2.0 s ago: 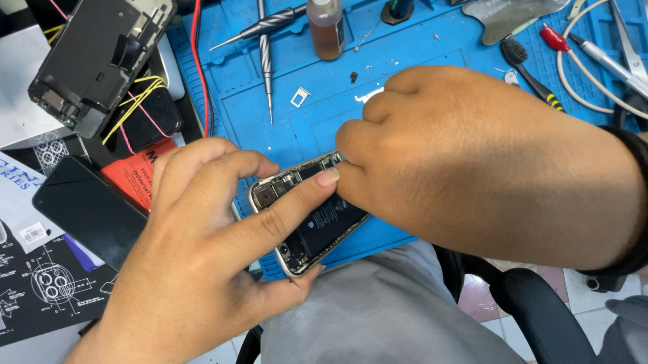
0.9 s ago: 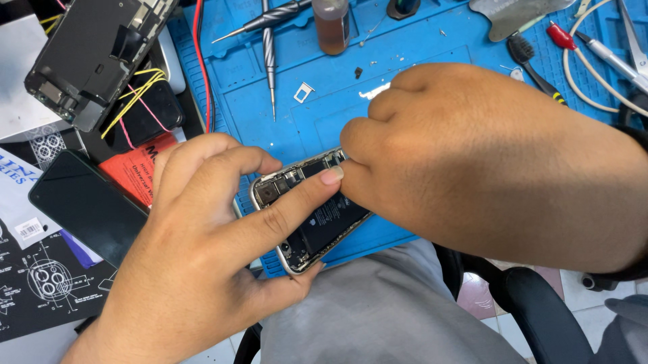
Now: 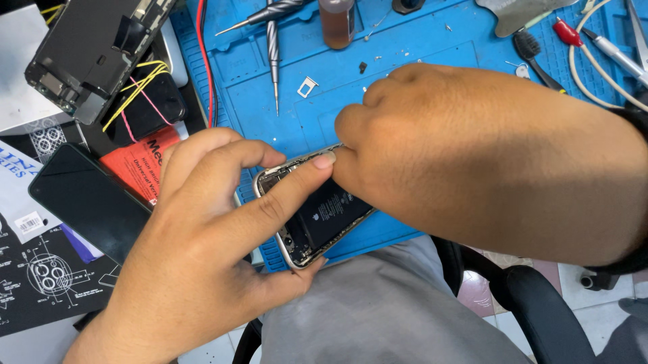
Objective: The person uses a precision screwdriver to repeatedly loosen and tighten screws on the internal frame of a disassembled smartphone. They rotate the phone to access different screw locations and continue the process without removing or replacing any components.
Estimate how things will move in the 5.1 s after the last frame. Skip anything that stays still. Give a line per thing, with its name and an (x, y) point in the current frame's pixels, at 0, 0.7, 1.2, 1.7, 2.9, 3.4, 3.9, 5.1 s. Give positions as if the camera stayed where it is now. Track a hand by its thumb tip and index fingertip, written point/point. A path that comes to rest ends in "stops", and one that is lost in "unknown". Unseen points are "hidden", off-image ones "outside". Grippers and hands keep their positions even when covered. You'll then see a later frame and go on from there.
opened smartphone with exposed battery: (326, 203) (327, 202) (323, 200) (315, 202) (322, 198) (322, 198) (322, 200) (306, 204)
left hand: (313, 262)/(331, 172) (318, 266)/(309, 135) (319, 267)/(290, 127) (313, 260)/(270, 129) (318, 259)/(257, 120) stops
right hand: (430, 187)/(385, 168) (444, 212)/(405, 182) (423, 212)/(407, 196) (415, 210)/(401, 190) (435, 192)/(394, 171) (426, 187)/(392, 169) (426, 192)/(395, 176) (429, 223)/(404, 207)

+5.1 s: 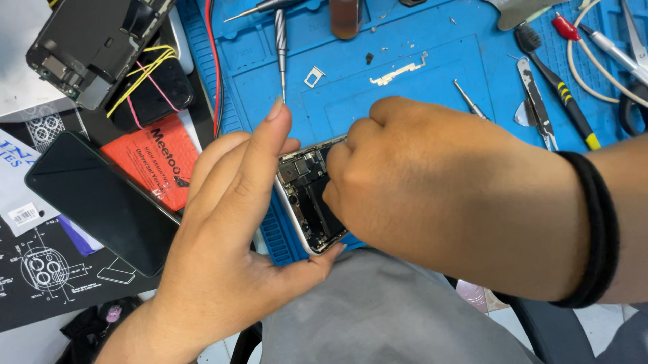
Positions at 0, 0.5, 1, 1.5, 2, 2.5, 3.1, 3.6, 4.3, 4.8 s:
opened smartphone with exposed battery: (322, 192) (314, 191) (323, 181) (334, 183) (328, 176) stops
silver spiral-grip precision screwdriver: hidden hidden hidden (505, 145) (489, 158) (442, 133) stops
precision screwdriver with blue cap: (476, 110) (476, 110) (476, 110) (476, 110) (476, 110) (476, 110) (422, 218) (381, 221) (498, 171) (381, 150)
left hand: (331, 253)/(280, 104) (335, 248)/(268, 98) (325, 246)/(265, 107) (304, 245)/(267, 146) (305, 242)/(270, 166) (341, 259)/(310, 235) (365, 243)/(287, 144) (354, 249)/(270, 147) (374, 270)/(340, 201) (401, 286)/(409, 219)
right hand: (439, 212)/(415, 197) (401, 204)/(400, 192) (399, 213)/(405, 198) (515, 164)/(515, 127) (507, 177)/(519, 156) (497, 152)/(509, 125) (456, 232)/(449, 212) (442, 246)/(430, 225) (531, 219)/(525, 187) (464, 189)/(448, 158)

